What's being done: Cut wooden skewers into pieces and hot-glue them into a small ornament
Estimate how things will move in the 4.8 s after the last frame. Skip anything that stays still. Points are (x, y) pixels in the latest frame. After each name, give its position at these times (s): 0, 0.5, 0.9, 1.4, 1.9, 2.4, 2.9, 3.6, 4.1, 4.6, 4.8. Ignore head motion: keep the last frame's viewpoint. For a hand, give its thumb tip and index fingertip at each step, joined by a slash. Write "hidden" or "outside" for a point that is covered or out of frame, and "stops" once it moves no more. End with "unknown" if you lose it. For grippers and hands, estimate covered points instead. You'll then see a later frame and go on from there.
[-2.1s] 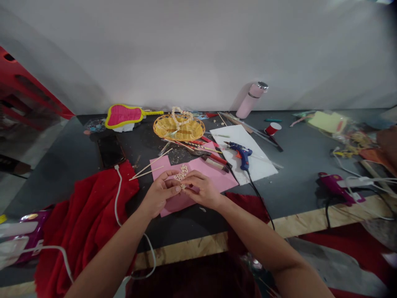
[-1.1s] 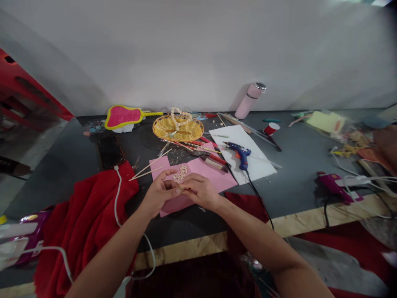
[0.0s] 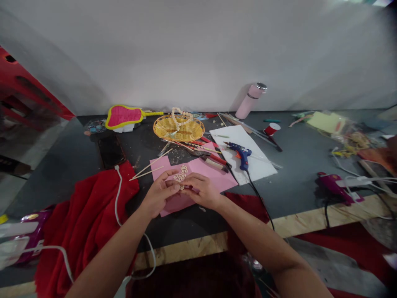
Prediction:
left hand: (181, 187)/(179, 172) (181, 190)/(176, 171) (181, 190)/(178, 171) (181, 190)/(177, 170) (181, 189)/(176, 170) (180, 188)/(175, 169) stops

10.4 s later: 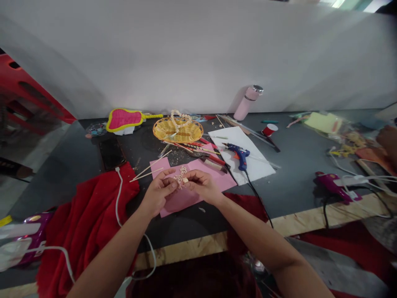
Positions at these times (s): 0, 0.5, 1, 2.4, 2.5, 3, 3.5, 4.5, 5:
small glued wooden ornament: (185, 180) (182, 185) stops
left hand: (179, 184)/(175, 171) (180, 187)/(177, 174) (180, 186)/(177, 172) (179, 187)/(174, 170) (179, 186)/(174, 170) (180, 190)/(172, 166) (180, 190)/(169, 164) (180, 186)/(174, 168) (180, 188)/(171, 166)
right hand: (185, 185)/(183, 179) (183, 189)/(182, 184) (183, 189)/(179, 183) (182, 190)/(177, 184) (182, 189)/(177, 183) (181, 191)/(178, 190) (183, 190)/(177, 185) (183, 190)/(179, 183) (181, 191)/(178, 187)

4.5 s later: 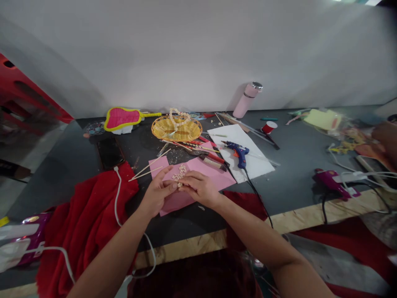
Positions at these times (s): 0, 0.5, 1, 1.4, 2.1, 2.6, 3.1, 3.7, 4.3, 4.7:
left hand: (179, 185)/(173, 167) (179, 187)/(170, 165) (177, 186)/(172, 166) (175, 181)/(173, 166) (178, 185)/(169, 162) stops

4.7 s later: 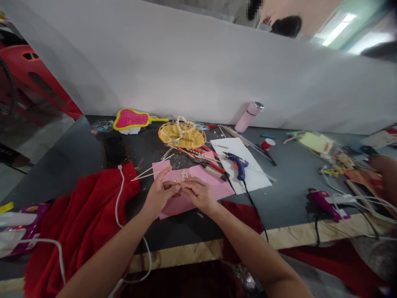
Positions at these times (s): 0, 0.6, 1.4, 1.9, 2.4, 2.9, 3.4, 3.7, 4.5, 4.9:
small glued wooden ornament: (181, 187) (180, 190) (191, 166) (171, 132) (166, 133) hidden hidden hidden hidden hidden
left hand: (181, 186)/(171, 167) (183, 190)/(175, 170) (177, 187)/(178, 176) (179, 195)/(187, 190) (179, 194)/(186, 191) (180, 189)/(182, 178) (168, 181)/(171, 171) (178, 182)/(185, 170) (174, 196)/(178, 186) (179, 193)/(181, 190)
right hand: (184, 189)/(178, 185) (183, 192)/(176, 189) (194, 168)/(192, 165) (172, 133)/(171, 133) (168, 133)/(168, 134) (187, 150)/(182, 147) (199, 180)/(191, 174) (198, 182)/(187, 175) (197, 184)/(189, 181) (203, 177)/(196, 175)

